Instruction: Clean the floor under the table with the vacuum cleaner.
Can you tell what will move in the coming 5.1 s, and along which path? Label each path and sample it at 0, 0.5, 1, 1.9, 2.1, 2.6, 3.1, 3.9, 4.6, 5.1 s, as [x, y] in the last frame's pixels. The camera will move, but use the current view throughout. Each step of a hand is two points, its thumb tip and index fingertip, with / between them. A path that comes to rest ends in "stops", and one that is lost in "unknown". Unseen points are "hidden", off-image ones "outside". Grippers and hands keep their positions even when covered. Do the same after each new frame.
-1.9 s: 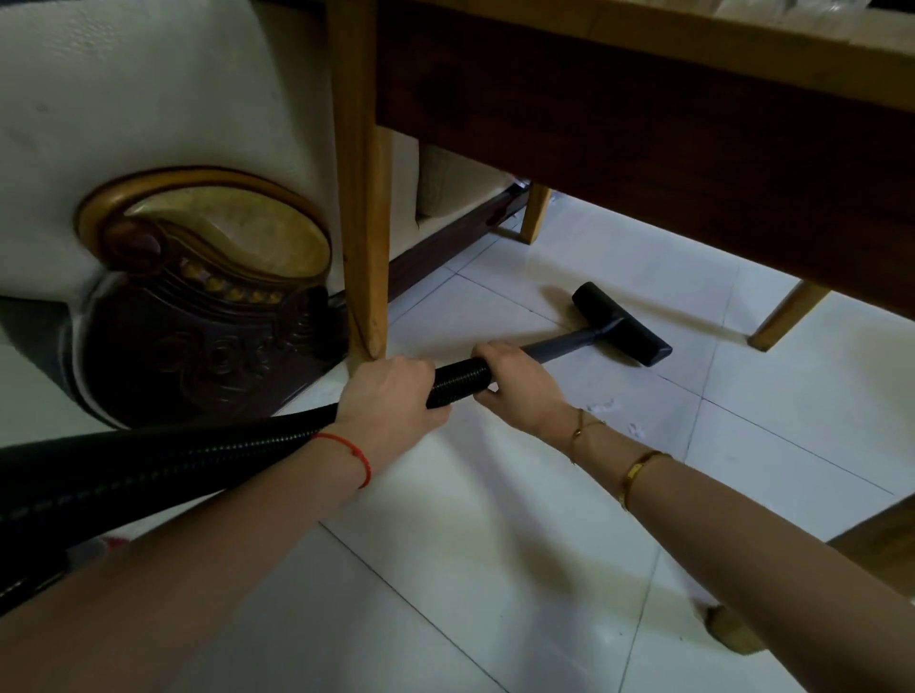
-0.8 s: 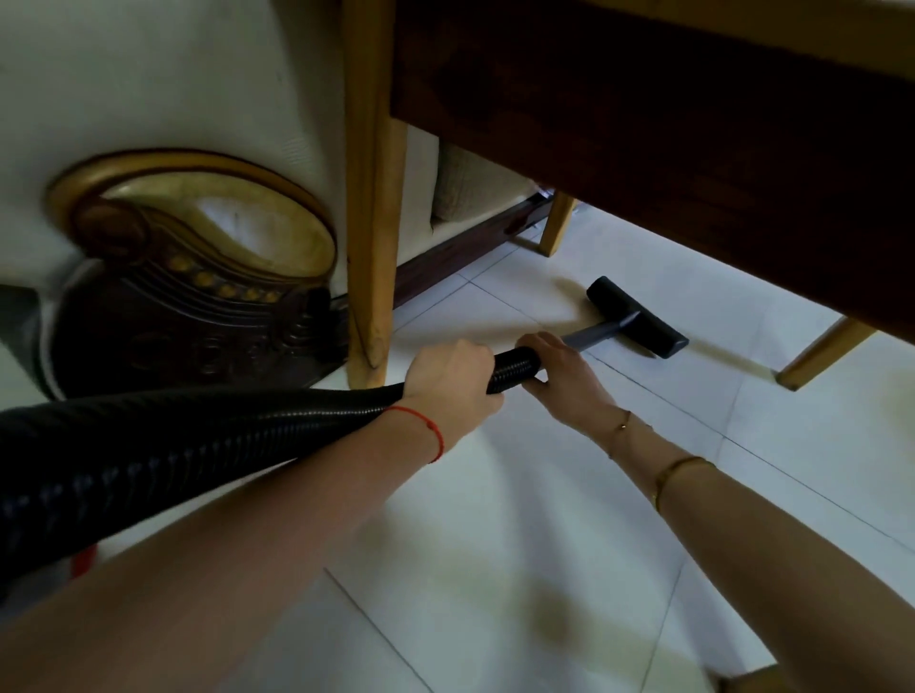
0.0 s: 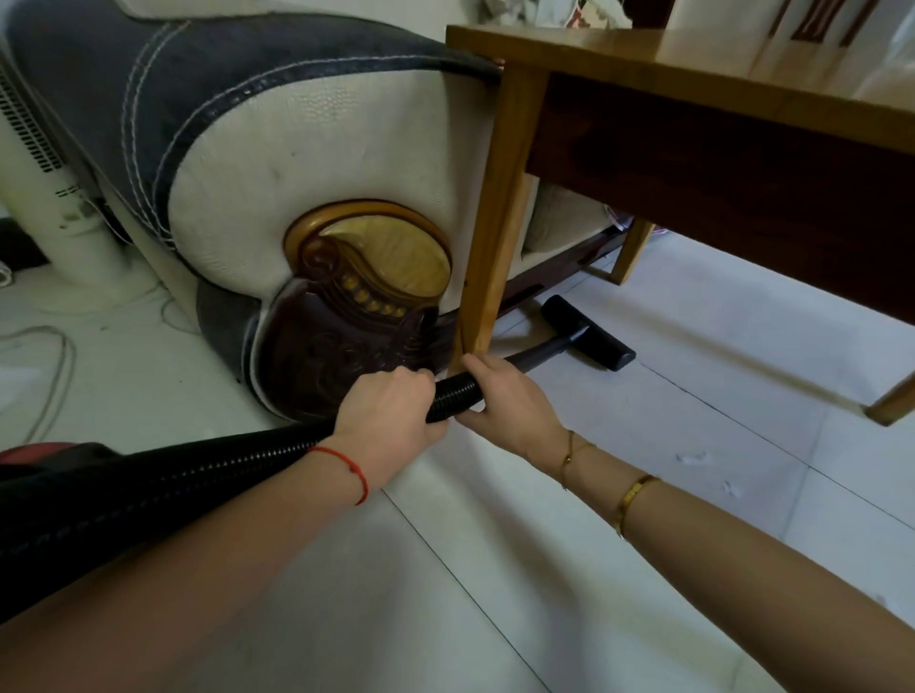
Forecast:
red vacuum cleaner with black hose and floor nozzle: [455, 394] [563, 371] [591, 360] [404, 417] [387, 426] [495, 374] [552, 350] [503, 376] [624, 359] [582, 370]
left hand: [447, 406]/[424, 385] [556, 378]/[537, 366] [584, 367]/[568, 355] [397, 435]/[369, 413] [380, 441]/[350, 423] [494, 384]/[469, 372] [547, 359]/[529, 343] [501, 389]/[477, 371] [614, 366]/[596, 352] [574, 380]/[557, 359]
right hand: [454, 407]/[459, 379] [560, 382]/[565, 364] [588, 370]/[586, 353] [414, 432]/[412, 406] [398, 438]/[398, 413] [499, 387]/[501, 368] [553, 362]/[556, 347] [506, 388]/[520, 378] [613, 374]/[621, 352] [584, 387]/[590, 371]

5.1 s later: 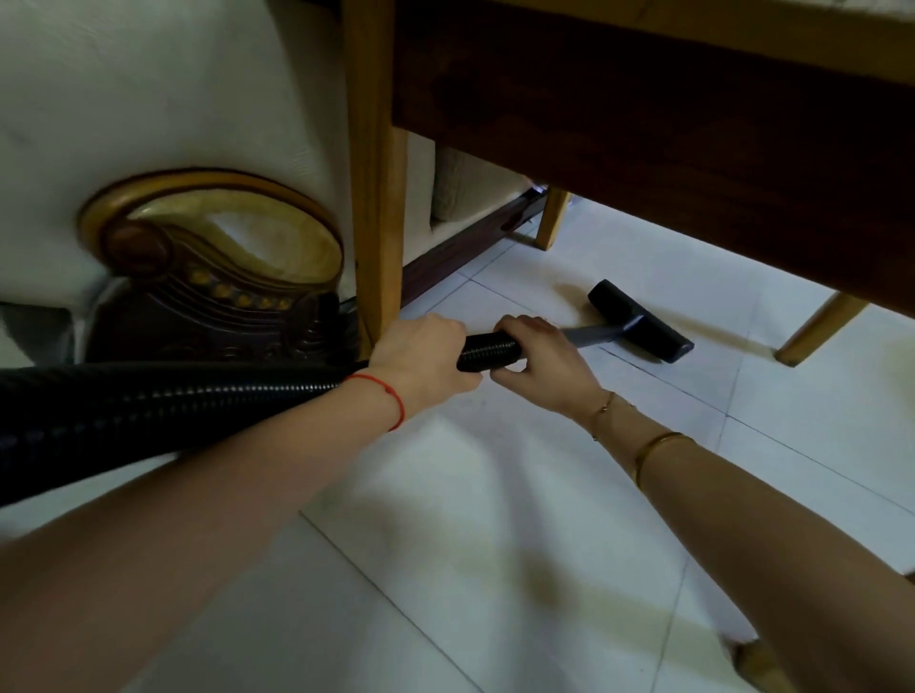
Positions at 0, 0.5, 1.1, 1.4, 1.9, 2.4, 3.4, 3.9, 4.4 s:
red vacuum cleaner with black hose and floor nozzle: [489, 350] [427, 383] [604, 400] [631, 404] [522, 388] [432, 389] [560, 348] [438, 379] [330, 418]
left hand: [479, 364]/[460, 341] [414, 398]/[396, 370] [587, 404]/[570, 384] [620, 411]/[599, 389] [514, 400]/[493, 380] [423, 407]/[397, 385] [553, 361]/[532, 344] [429, 401]/[404, 381] [312, 447]/[282, 432]
right hand: [495, 368]/[500, 350] [438, 397]/[457, 378] [605, 414]/[616, 391] [634, 417]/[639, 397] [533, 399]/[533, 381] [450, 398]/[450, 379] [558, 359]/[556, 338] [443, 394]/[440, 368] [346, 425]/[341, 392]

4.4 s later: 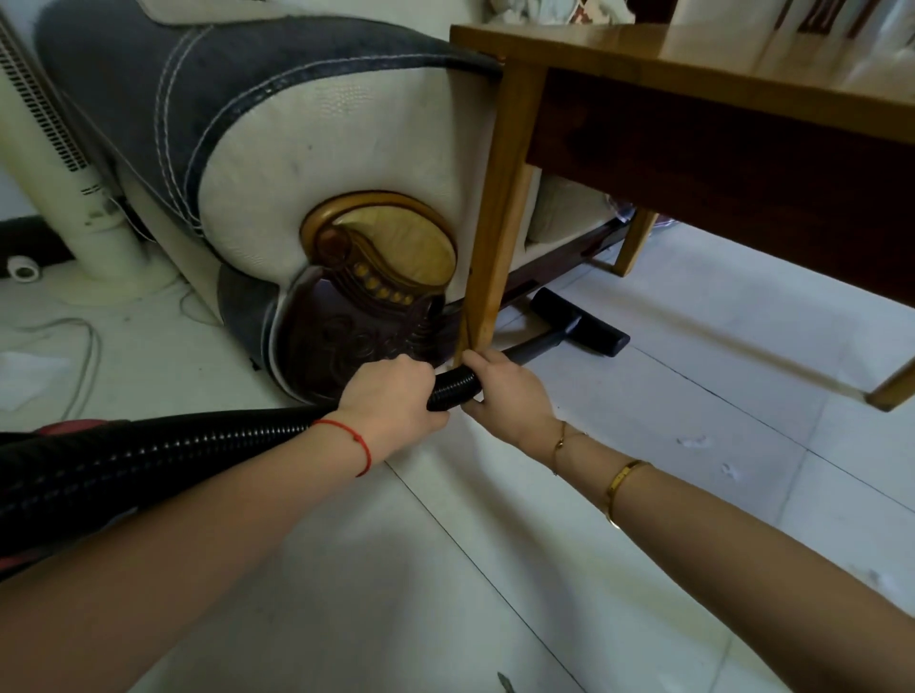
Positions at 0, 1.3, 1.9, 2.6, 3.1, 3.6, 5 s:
red vacuum cleaner with black hose and floor nozzle: [455, 387] [567, 339] [547, 313] [622, 315] [804, 316] [690, 319] [174, 322]
left hand: [446, 404]/[423, 391] [566, 342]/[543, 332] [547, 299]/[504, 292] [601, 278]/[578, 271] [796, 289]/[763, 281] [700, 263]/[654, 263] [35, 236]/[26, 245]
right hand: [461, 397]/[460, 370] [566, 360]/[570, 340] [541, 356]/[545, 311] [609, 356]/[610, 330] [773, 377]/[752, 340] [671, 391]/[645, 345] [214, 427]/[208, 358]

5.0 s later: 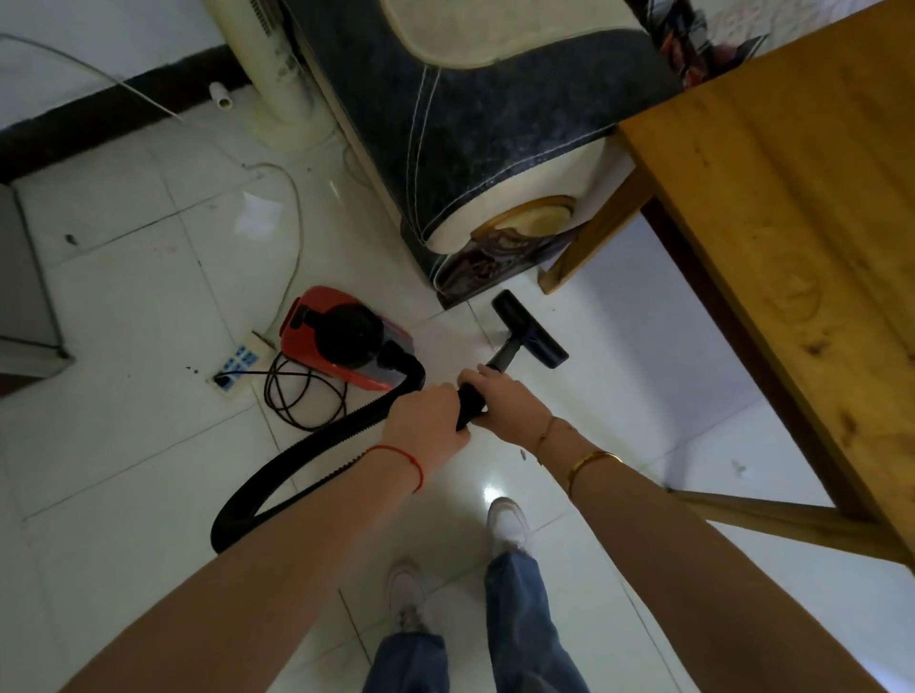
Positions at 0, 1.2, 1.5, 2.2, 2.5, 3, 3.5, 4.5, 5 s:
red vacuum cleaner with black hose and floor nozzle: [469, 403] [431, 486] [417, 512] [567, 405] [609, 389] [567, 477] [512, 580] [714, 516] [658, 551]
left hand: [463, 414]/[452, 401] [418, 506]/[409, 487] [399, 531]/[395, 514] [561, 416]/[552, 402] [607, 399]/[597, 383] [558, 489]/[551, 473] [497, 601]/[498, 575] [719, 531]/[710, 509] [660, 570]/[651, 548]
right hand: [469, 418]/[463, 390] [433, 497]/[426, 468] [417, 522]/[415, 492] [559, 421]/[557, 394] [600, 407]/[595, 380] [557, 489]/[556, 459] [505, 586]/[509, 553] [692, 526]/[694, 495] [640, 558]/[641, 527]

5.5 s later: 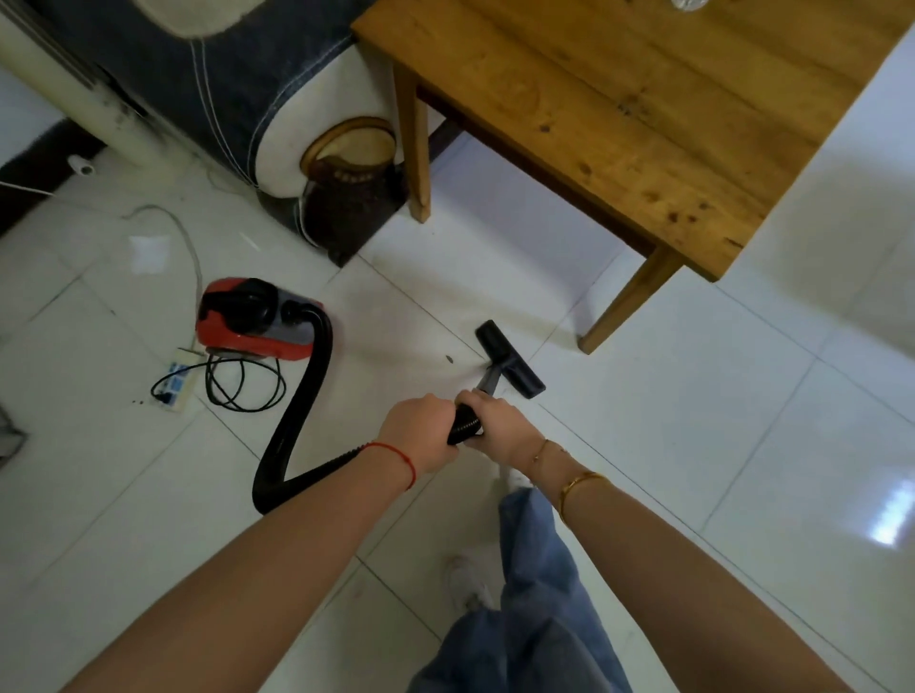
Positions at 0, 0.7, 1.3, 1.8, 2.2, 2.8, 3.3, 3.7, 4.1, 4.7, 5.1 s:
red vacuum cleaner with black hose and floor nozzle: [465, 423] [602, 502] [751, 436] [832, 360] [780, 404] [743, 451] [787, 347] [819, 268] [813, 288] [797, 393] [793, 422]
left hand: [451, 434]/[448, 420] [593, 519]/[585, 505] [763, 451]/[746, 434] [849, 368]/[831, 356] [796, 416]/[779, 404] [762, 463]/[738, 453] [810, 349]/[784, 347] [842, 265]/[813, 260] [841, 285]/[811, 278] [822, 400]/[791, 390] [820, 433]/[787, 418]
right hand: [461, 441]/[456, 415] [589, 515]/[584, 484] [729, 452]/[722, 430] [807, 379]/[795, 359] [759, 421]/[749, 400] [724, 460]/[714, 443] [771, 360]/[758, 344] [801, 288]/[789, 272] [798, 307]/[784, 289] [781, 406]/[767, 387] [775, 436]/[762, 417]

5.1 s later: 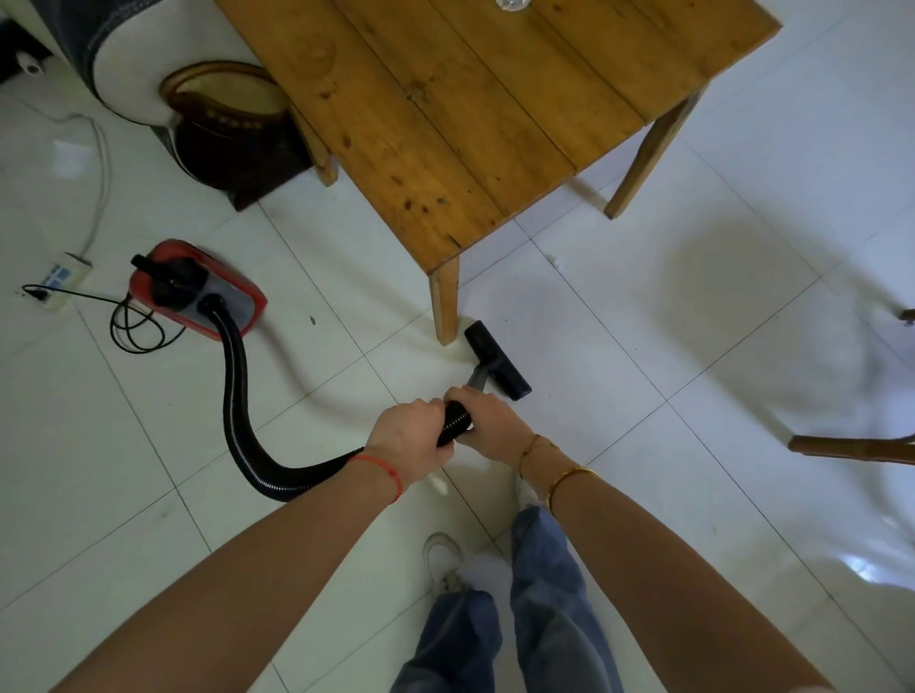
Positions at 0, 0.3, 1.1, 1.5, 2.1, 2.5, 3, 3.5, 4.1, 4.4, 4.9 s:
red vacuum cleaner with black hose and floor nozzle: [455, 420] [498, 380] [623, 253] [613, 253] [605, 267] [556, 327] [515, 385] [603, 290] [630, 240] [588, 285] [499, 404]
left hand: [447, 430]/[434, 411] [495, 384]/[479, 371] [632, 248]/[611, 240] [623, 250]/[602, 242] [612, 264]/[592, 255] [560, 329]/[540, 320] [515, 393]/[494, 379] [604, 291]/[587, 279] [633, 235]/[617, 226] [594, 284]/[576, 275] [501, 412]/[481, 400]
right hand: [451, 433]/[446, 413] [491, 394]/[488, 375] [608, 275]/[601, 254] [603, 269]/[597, 252] [597, 285]/[590, 267] [554, 344]/[543, 325] [513, 400]/[505, 380] [595, 309]/[590, 291] [625, 257]/[617, 241] [587, 302]/[577, 284] [504, 415]/[493, 398]

